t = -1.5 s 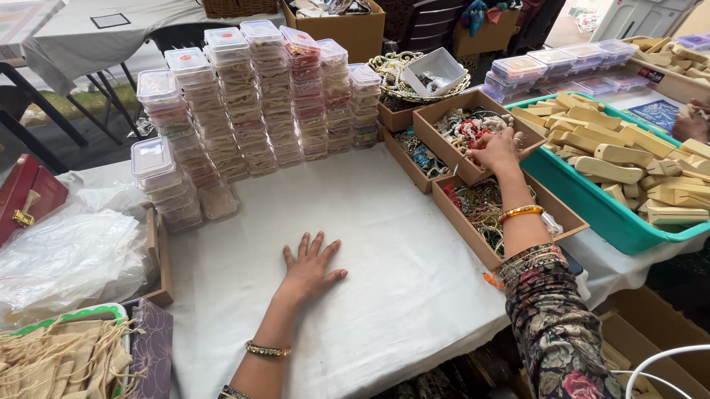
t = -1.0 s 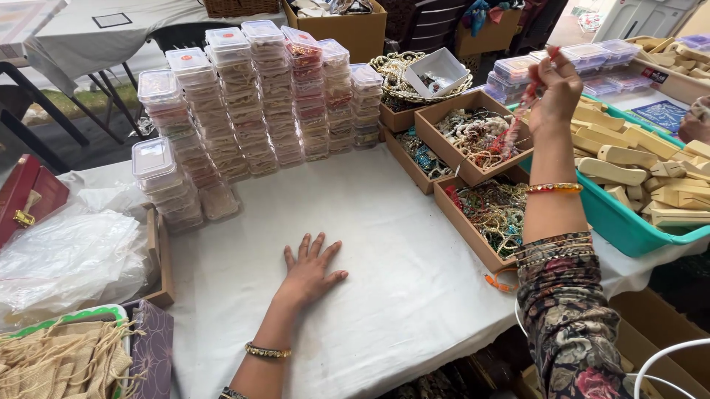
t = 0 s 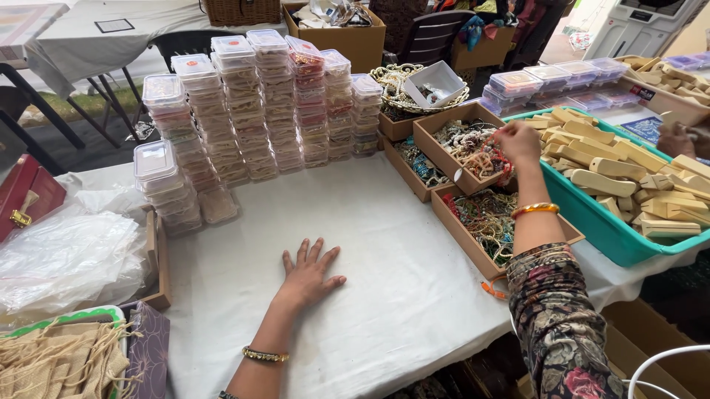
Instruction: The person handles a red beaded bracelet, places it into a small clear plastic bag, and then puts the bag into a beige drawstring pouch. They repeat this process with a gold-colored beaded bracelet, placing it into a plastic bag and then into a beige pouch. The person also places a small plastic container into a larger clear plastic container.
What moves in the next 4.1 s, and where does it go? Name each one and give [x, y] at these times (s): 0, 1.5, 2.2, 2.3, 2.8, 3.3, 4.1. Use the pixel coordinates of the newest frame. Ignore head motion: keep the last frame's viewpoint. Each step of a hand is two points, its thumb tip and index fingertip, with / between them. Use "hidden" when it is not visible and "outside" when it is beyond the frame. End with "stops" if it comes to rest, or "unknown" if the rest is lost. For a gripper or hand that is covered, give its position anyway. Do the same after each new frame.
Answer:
red beaded bracelet with white tag: [494, 153] [319, 248] [242, 252] [243, 253] [296, 253] [298, 256] [318, 231]
pale pink beaded strand: hidden [423, 238] [339, 246] [337, 245] [385, 249] [383, 249] [377, 249]
left hand: [345, 279]/[337, 249] [304, 238]/[315, 229] [221, 237]/[225, 239] [224, 236]/[227, 238] [279, 258]/[291, 236] [261, 284]/[288, 261] [304, 252]/[300, 251]
right hand: [496, 138]/[498, 136] [315, 246]/[305, 230] [352, 242]/[353, 242] [353, 241]/[354, 241] [311, 254]/[302, 256] [309, 262]/[306, 259] [312, 238]/[310, 239]

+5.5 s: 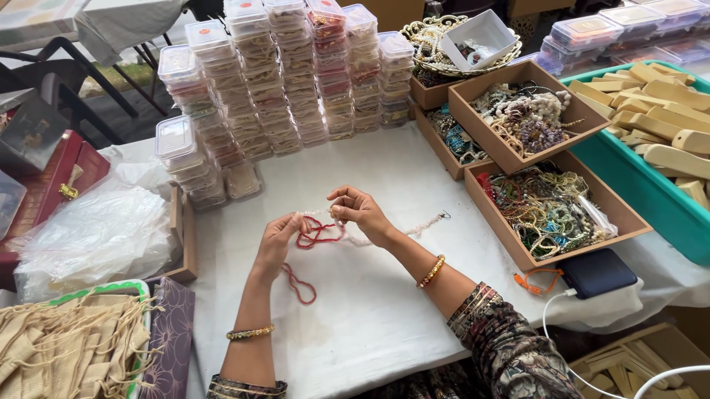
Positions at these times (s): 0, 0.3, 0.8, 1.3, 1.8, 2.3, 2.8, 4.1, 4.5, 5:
red beaded bracelet with white tag: [313, 235] [325, 244] [325, 244] [325, 244] [325, 244] [325, 244] [325, 244] [310, 239] [310, 239] [321, 240]
pale pink beaded strand: [361, 239] [333, 227] [313, 213] [288, 215] [321, 215] [316, 217] [340, 205] [510, 133] stops
left hand: [301, 217]/[306, 233] [336, 234]/[328, 206] [316, 215]/[324, 213] [242, 205]/[253, 203] [326, 227]/[332, 228] [315, 226]/[318, 216] [334, 234]/[340, 211] [278, 262]/[275, 249] [313, 248]/[301, 247] [314, 229]/[316, 215]
right hand: [334, 207]/[330, 200] [331, 208]/[327, 202] [328, 217]/[322, 209] [327, 224]/[326, 221] [338, 201]/[328, 191] [330, 209]/[320, 207] [338, 208]/[331, 207] [334, 243]/[339, 237] [327, 238]/[334, 238] [321, 246]/[314, 230]

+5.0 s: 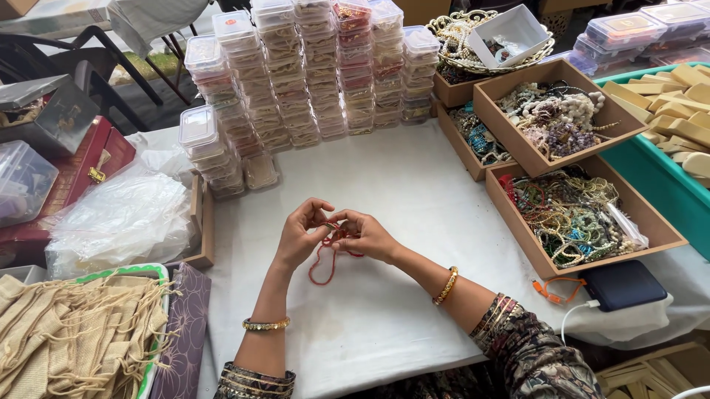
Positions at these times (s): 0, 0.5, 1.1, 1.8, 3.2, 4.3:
red beaded bracelet with white tag: [334, 238] [320, 227] [350, 219] [339, 220] [341, 220] [347, 234]
left hand: [328, 225]/[331, 212] [287, 201]/[264, 177] [338, 230]/[320, 185] [321, 217]/[321, 192] [321, 219]/[324, 194] [342, 235]/[347, 205]
right hand: [334, 242]/[328, 227] [348, 245]/[343, 244] [352, 214]/[345, 213] [345, 237]/[329, 221] [341, 232]/[328, 207] [345, 226]/[348, 224]

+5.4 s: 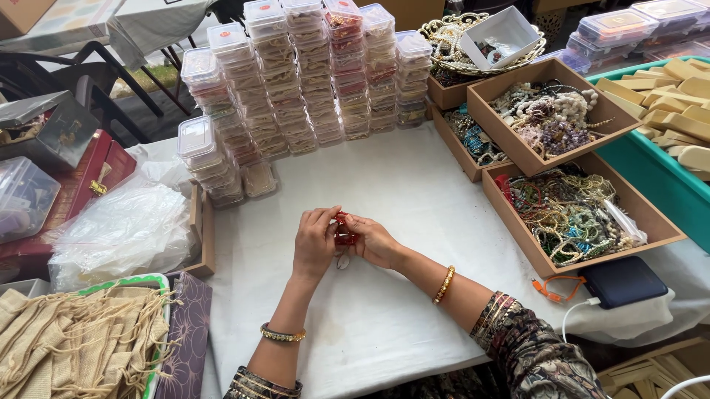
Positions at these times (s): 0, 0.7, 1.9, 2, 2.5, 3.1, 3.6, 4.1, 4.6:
red beaded bracelet with white tag: [344, 229] [349, 215] [358, 210] [358, 210] [356, 217] [351, 241] [355, 234] [368, 229] [357, 220]
left hand: [331, 224]/[339, 207] [336, 226]/[316, 192] [351, 240]/[338, 205] [335, 229]/[331, 206] [341, 225]/[343, 219] [345, 228]/[345, 217] [351, 230]/[356, 216] [370, 238]/[359, 201] [346, 221]/[337, 201]
right hand: [349, 214]/[329, 220] [358, 205]/[343, 202] [382, 187]/[355, 192] [382, 187]/[357, 193] [371, 194]/[351, 204] [347, 213]/[334, 233] [344, 237]/[336, 234] [364, 204]/[349, 202] [365, 205]/[350, 198]

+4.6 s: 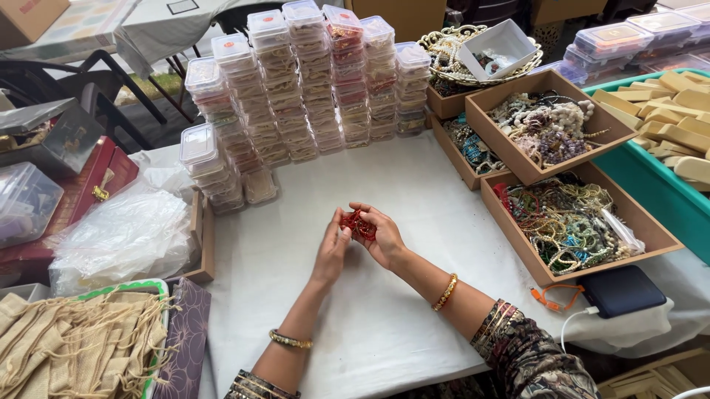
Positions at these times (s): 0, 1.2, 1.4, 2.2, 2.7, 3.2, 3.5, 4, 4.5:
red beaded bracelet with white tag: [358, 227] [353, 230] [355, 231] [355, 243] [363, 239] [358, 225] [350, 235] [354, 232] [360, 231]
left hand: [347, 228]/[338, 208] [344, 233]/[344, 208] [341, 233]/[346, 219] [351, 236]/[352, 209] [357, 237]/[357, 211] [367, 242]/[351, 212] [353, 227]/[354, 210] [371, 239]/[345, 206] [369, 241]/[355, 217]
right hand: [366, 212]/[352, 205] [363, 205]/[340, 214] [367, 203]/[341, 214] [348, 220]/[331, 228] [362, 211]/[340, 216] [360, 212]/[353, 206] [349, 219]/[340, 216] [355, 220]/[344, 214] [362, 224]/[353, 217]

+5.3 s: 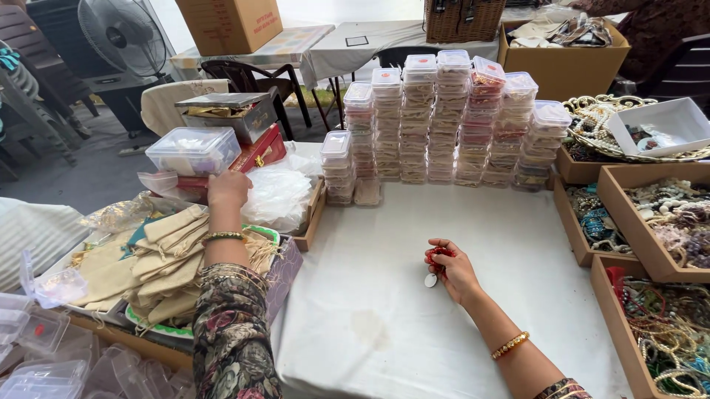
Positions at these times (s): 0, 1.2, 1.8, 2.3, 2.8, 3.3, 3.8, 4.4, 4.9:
red beaded bracelet with white tag: [438, 262] [439, 255] [467, 236] [465, 230] [437, 234] [433, 238] [420, 237] stops
small clear plastic bag: hidden [335, 154] [420, 240] [413, 233] [402, 235] [398, 235] [386, 231] [391, 216] [383, 220]
left hand: [243, 188]/[251, 188] [343, 173]/[343, 175] [421, 257]/[425, 248] [420, 254]/[429, 242] [427, 252]/[428, 239] [421, 241]/[425, 227] [412, 233]/[415, 223] [414, 229]/[420, 221] [413, 227]/[425, 218]
right hand: [434, 254]/[429, 243] [436, 244]/[431, 238] [475, 230]/[469, 215] [470, 224]/[468, 210] [439, 233]/[435, 214] [432, 248]/[428, 228] [414, 246]/[414, 220] [418, 244]/[418, 227] [421, 235]/[423, 226]

